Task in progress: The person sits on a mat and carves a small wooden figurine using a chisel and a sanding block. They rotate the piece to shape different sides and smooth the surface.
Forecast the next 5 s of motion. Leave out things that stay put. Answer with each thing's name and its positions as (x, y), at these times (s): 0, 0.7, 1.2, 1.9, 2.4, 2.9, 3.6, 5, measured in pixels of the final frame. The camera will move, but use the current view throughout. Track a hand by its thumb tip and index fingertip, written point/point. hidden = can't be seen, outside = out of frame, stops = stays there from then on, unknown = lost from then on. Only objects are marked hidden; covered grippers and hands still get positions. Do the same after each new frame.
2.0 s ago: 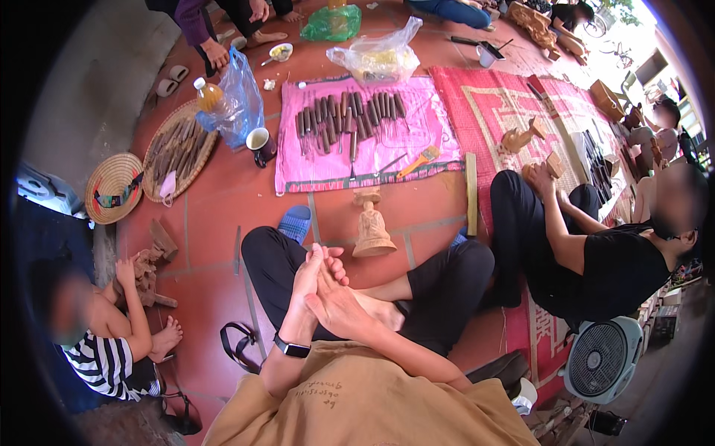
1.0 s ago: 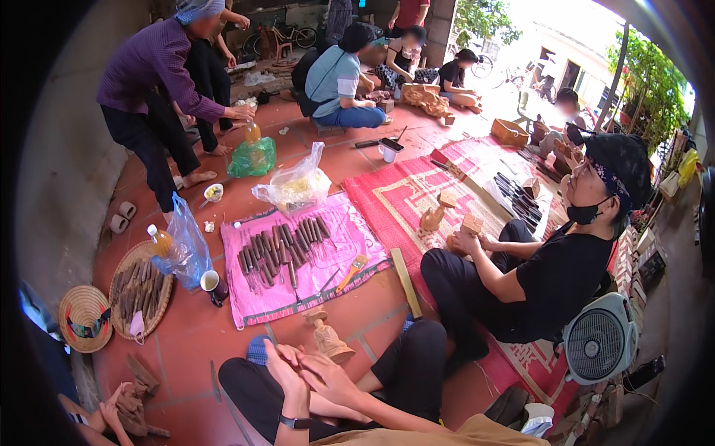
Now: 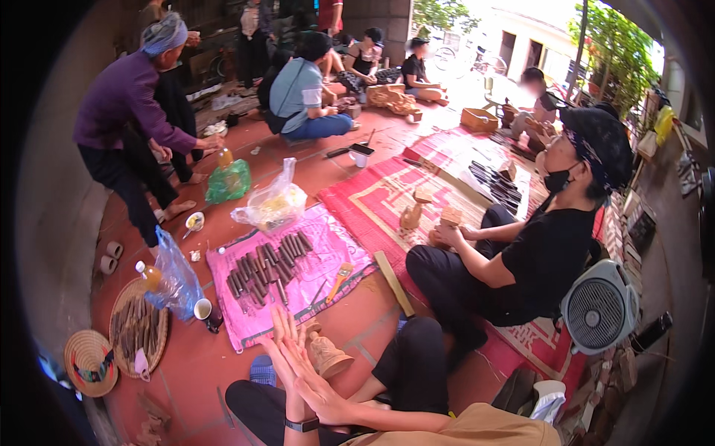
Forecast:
thin flat metal chisel: (320, 289) (320, 289) (320, 289) (320, 289) (329, 288) (348, 303) (363, 346) (356, 345)
left hand: (254, 340)/(274, 311) (302, 361)/(280, 325) (286, 343)/(307, 366) (289, 360)/(295, 366) (292, 362)/(294, 366) (291, 361)/(299, 368) (341, 369)/(306, 349) (340, 364)/(317, 348)
right hand: (293, 380)/(286, 346) (308, 352)/(300, 325) (314, 352)/(303, 352) (326, 305)/(330, 308) (319, 299)/(327, 302) (340, 312)/(343, 312) (352, 346)/(348, 344) (346, 346)/(347, 347)

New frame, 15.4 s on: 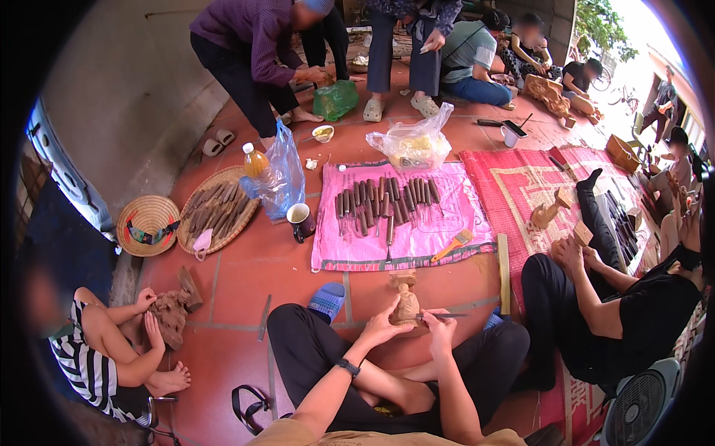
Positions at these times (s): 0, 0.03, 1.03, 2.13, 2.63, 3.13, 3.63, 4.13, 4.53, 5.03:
left hand: (413, 328)/(397, 295) (412, 328)/(397, 294) (409, 329)/(391, 307) (405, 329)/(392, 308) (406, 330)/(391, 309) (405, 328)/(390, 308) (408, 328)/(389, 307) (409, 328)/(392, 293) stops

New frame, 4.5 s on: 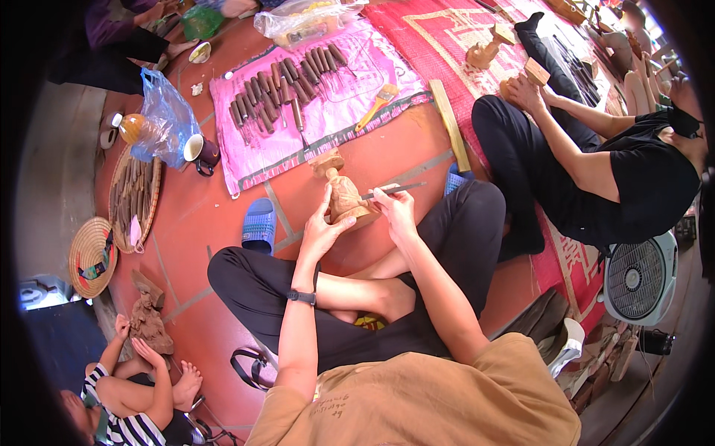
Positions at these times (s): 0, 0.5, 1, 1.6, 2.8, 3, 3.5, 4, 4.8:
thin flat metal chisel: (392, 191) (395, 200) (397, 200) (375, 139) (368, 151) stops
left hand: (354, 220)/(328, 185) (355, 220)/(328, 185) (355, 220)/(327, 185) (358, 217)/(347, 197) (348, 208)/(324, 189) stops
right hand: (377, 192)/(378, 192) (381, 200)/(380, 199) (382, 197)/(384, 198) (362, 153)/(360, 155) (356, 163)/(356, 162) stops

